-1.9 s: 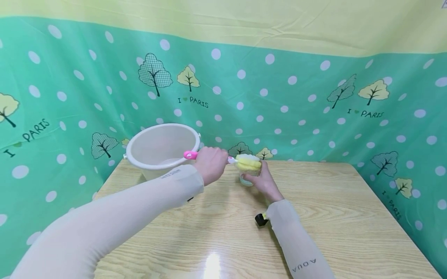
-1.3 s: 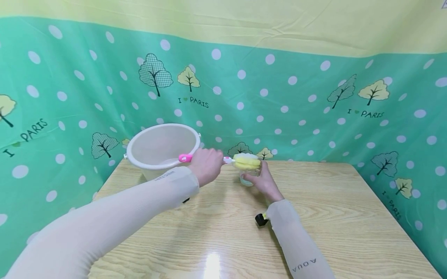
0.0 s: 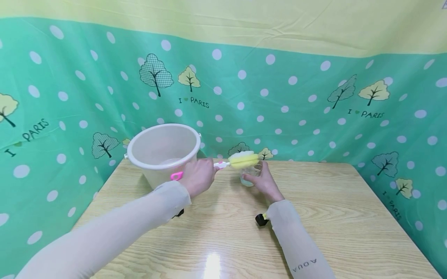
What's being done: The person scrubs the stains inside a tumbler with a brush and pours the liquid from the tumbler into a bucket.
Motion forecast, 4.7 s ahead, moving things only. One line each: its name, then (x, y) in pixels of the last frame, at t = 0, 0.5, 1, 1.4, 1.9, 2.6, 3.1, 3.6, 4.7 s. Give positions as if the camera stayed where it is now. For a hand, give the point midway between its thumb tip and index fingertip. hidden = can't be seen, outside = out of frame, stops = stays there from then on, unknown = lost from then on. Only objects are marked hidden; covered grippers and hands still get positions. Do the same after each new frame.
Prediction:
sponge brush with pink handle: (219, 165) (217, 167) (216, 170) (214, 174) (212, 179) (208, 182) (204, 184) (203, 186) (201, 194)
left hand: (210, 170) (208, 173) (210, 176) (209, 180) (207, 185) (201, 191) (196, 193) (194, 196) (195, 202)

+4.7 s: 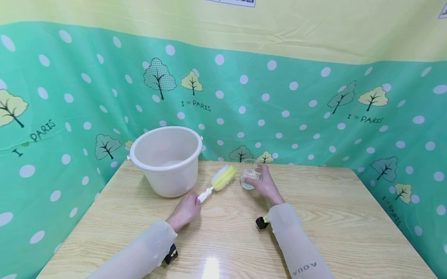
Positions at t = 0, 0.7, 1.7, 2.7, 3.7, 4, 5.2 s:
left hand: (196, 204) (196, 206) (196, 206) (191, 201) (175, 190) (171, 187) (146, 172)

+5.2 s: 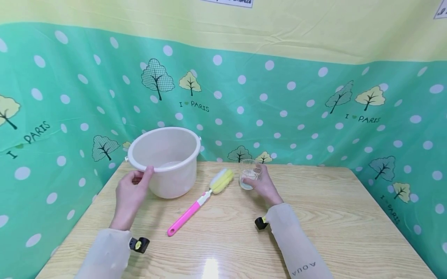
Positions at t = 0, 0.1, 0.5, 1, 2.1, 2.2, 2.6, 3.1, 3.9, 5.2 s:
clear glass tumbler: (249, 174) (249, 174) (249, 174) (249, 174) (249, 174) (249, 174) (249, 174) (250, 173) (251, 170) (239, 165)
left hand: (144, 173) (142, 172) (138, 168) stops
right hand: (248, 171) (248, 171) (248, 171) (247, 171) (247, 172) (247, 172) (247, 172) (248, 171) (248, 168) (235, 164)

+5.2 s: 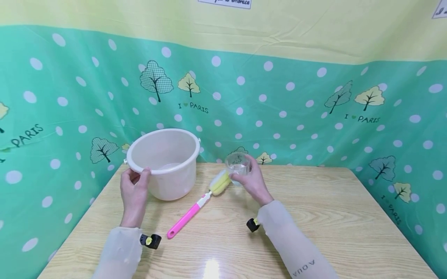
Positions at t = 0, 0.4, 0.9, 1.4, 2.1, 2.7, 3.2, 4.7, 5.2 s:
clear glass tumbler: (238, 167) (234, 165) (228, 158) (222, 153) (216, 148) (211, 145) (210, 144) (208, 140) (207, 139)
right hand: (235, 165) (231, 163) (224, 158) (219, 153) (212, 146) (208, 142) (206, 142) (202, 138) (201, 137)

